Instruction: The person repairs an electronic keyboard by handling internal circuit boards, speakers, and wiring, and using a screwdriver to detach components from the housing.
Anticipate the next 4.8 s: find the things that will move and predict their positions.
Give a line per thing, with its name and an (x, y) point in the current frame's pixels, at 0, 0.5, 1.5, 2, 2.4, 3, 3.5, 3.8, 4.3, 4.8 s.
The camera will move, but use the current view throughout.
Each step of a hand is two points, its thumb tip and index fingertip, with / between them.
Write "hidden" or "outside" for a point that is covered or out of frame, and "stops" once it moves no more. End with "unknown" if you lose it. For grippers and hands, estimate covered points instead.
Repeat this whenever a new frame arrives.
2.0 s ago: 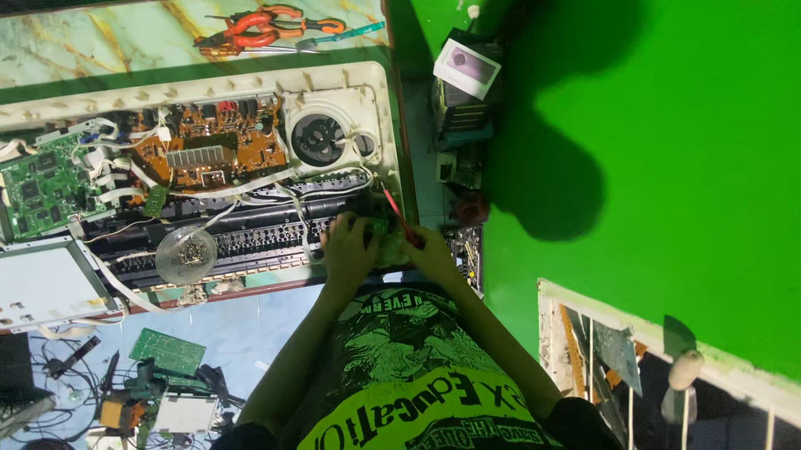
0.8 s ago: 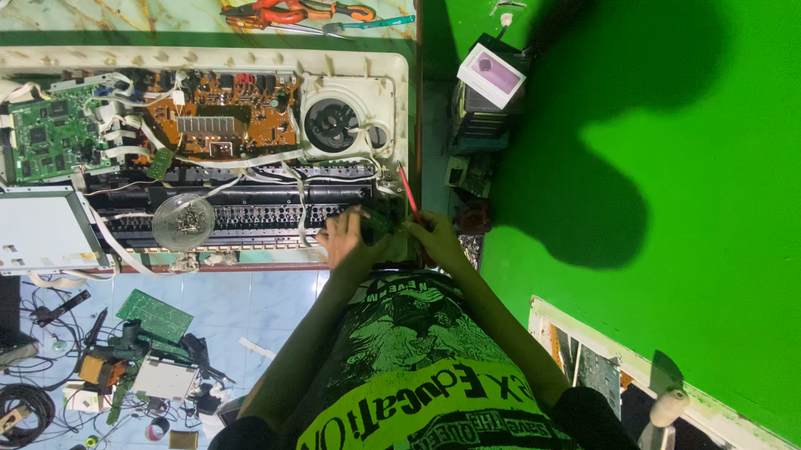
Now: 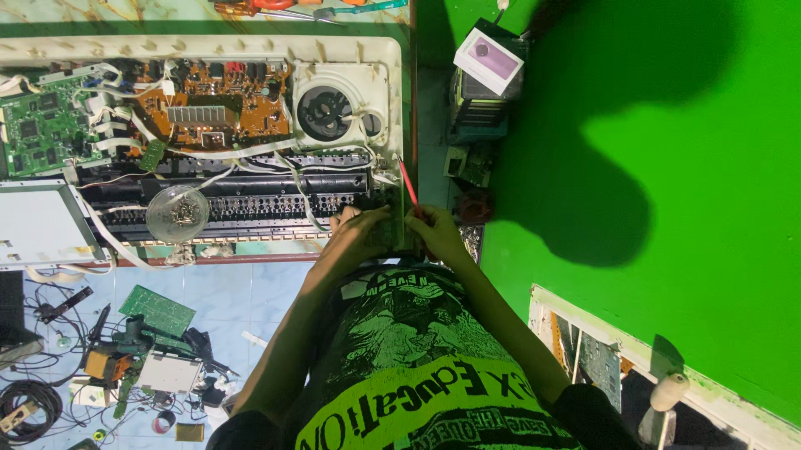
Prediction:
left hand: (382, 252)/(389, 215) (380, 253)/(381, 211) (380, 247)/(389, 214) (369, 242)/(373, 208) (381, 258)/(387, 222) (382, 251)/(389, 223) (387, 248)/(392, 218) (390, 257)/(389, 209) (392, 242)/(388, 222) (384, 232)/(382, 231)

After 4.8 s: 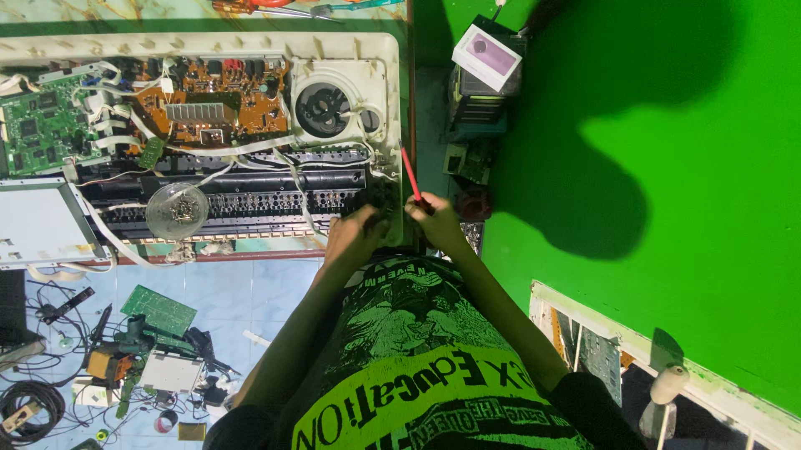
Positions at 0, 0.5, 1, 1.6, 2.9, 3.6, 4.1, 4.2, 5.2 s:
red screwdriver: (413, 181) (404, 186) (404, 196) (402, 197) (385, 212) (381, 214) (389, 210) stops
small green circuit board with white ribbon cable: (383, 216) (389, 225) (389, 219) (390, 219) (381, 231) (377, 230) (384, 228) stops
left hand: (384, 224)/(381, 223) (382, 234)/(379, 224) (385, 232)/(382, 226) (382, 225)/(379, 216) (374, 242)/(376, 223) (390, 252)/(381, 218) (387, 245)/(377, 212) (387, 243)/(378, 211) (387, 255)/(379, 222)
right hand: (408, 209)/(408, 207) (405, 216)/(406, 216) (401, 222)/(404, 220) (399, 225)/(402, 223) (392, 242)/(400, 235) (393, 238)/(401, 232) stops

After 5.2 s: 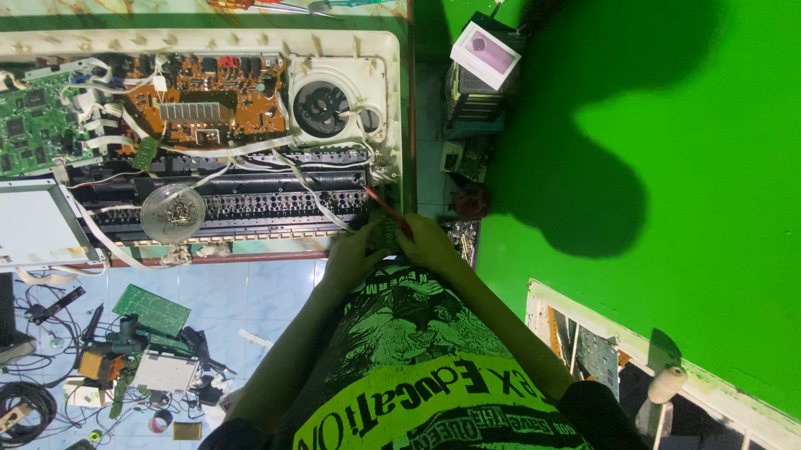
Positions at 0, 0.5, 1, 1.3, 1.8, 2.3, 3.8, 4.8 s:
red screwdriver: (390, 211) (403, 198) (393, 200) (387, 206) (385, 205) (382, 206) (379, 204) (410, 195)
small green circuit board with white ribbon cable: (386, 234) (389, 228) (388, 229) (386, 230) (385, 230) (385, 226) (377, 228) (391, 215)
left hand: (388, 256)/(380, 222) (382, 248)/(378, 217) (380, 242)/(377, 217) (382, 242)/(377, 219) (377, 239)/(377, 220) (379, 226)/(386, 212) (363, 227)/(362, 224) (376, 212)/(378, 201)
right hand: (396, 233)/(405, 232) (402, 218)/(406, 214) (399, 224)/(400, 212) (395, 231)/(394, 214) (392, 228)/(391, 214) (396, 233)/(396, 221) (390, 232)/(394, 219) (399, 223)/(403, 224)

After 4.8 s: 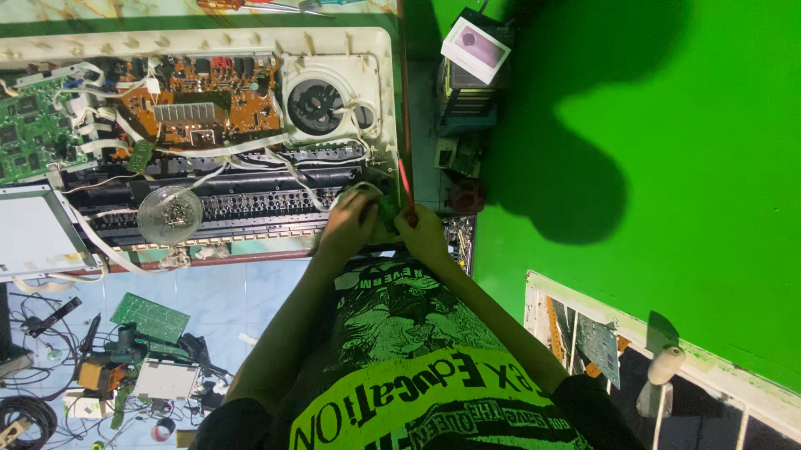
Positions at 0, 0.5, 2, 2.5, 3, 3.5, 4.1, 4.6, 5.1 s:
red screwdriver: (407, 190) (392, 191) (387, 163) (395, 165) (389, 175) (391, 170) (377, 182) (390, 183) (385, 195)
small green circuit board with white ribbon cable: (389, 210) (377, 209) (370, 180) (370, 181) (371, 189) (370, 189) (367, 200) (377, 197) (379, 213)
left hand: (374, 207)/(376, 196) (344, 218)/(326, 214) (360, 179)/(365, 164) (359, 181)/(356, 176) (360, 184)/(359, 178) (352, 192)/(355, 178) (360, 194)/(365, 190) (371, 189)/(372, 190) (375, 207)/(375, 196)
right hand: (397, 218)/(400, 219) (386, 219)/(391, 216) (380, 194)/(375, 195) (384, 194)/(382, 191) (380, 202)/(381, 205) (381, 200)/(383, 204) (373, 207)/(378, 208) (387, 211)/(392, 205) (389, 227)/(397, 223)

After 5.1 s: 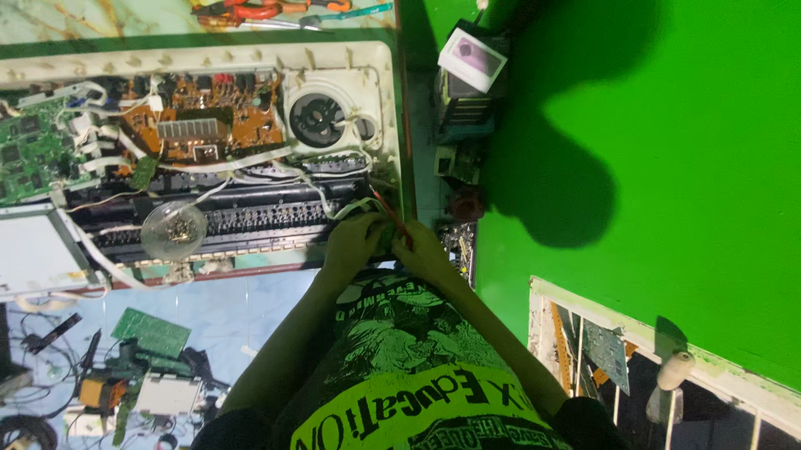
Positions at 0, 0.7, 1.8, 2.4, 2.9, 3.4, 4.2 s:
left hand: (383, 227)/(382, 216) (378, 236)/(385, 217) (378, 253)/(380, 227) (379, 261)/(381, 235) (379, 256)/(379, 238) (378, 255)/(378, 241) (374, 263)/(373, 242)

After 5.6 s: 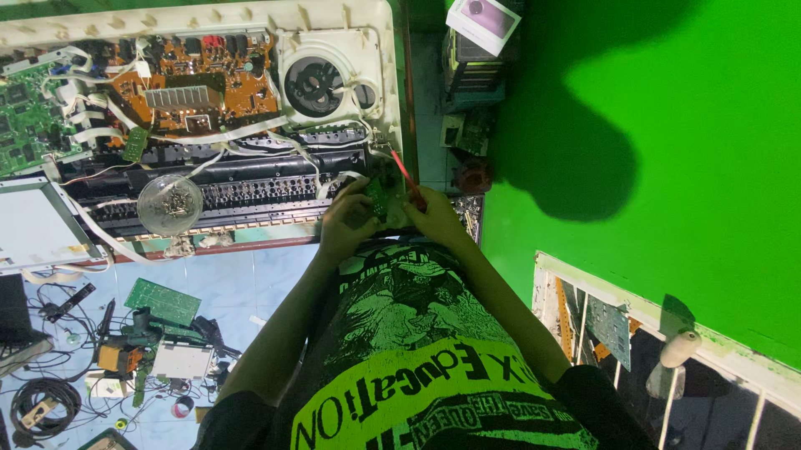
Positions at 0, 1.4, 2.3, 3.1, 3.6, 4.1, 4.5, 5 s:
left hand: (375, 219)/(369, 201) (370, 217)/(366, 205) (383, 233)/(387, 207) (382, 236)/(386, 207) stops

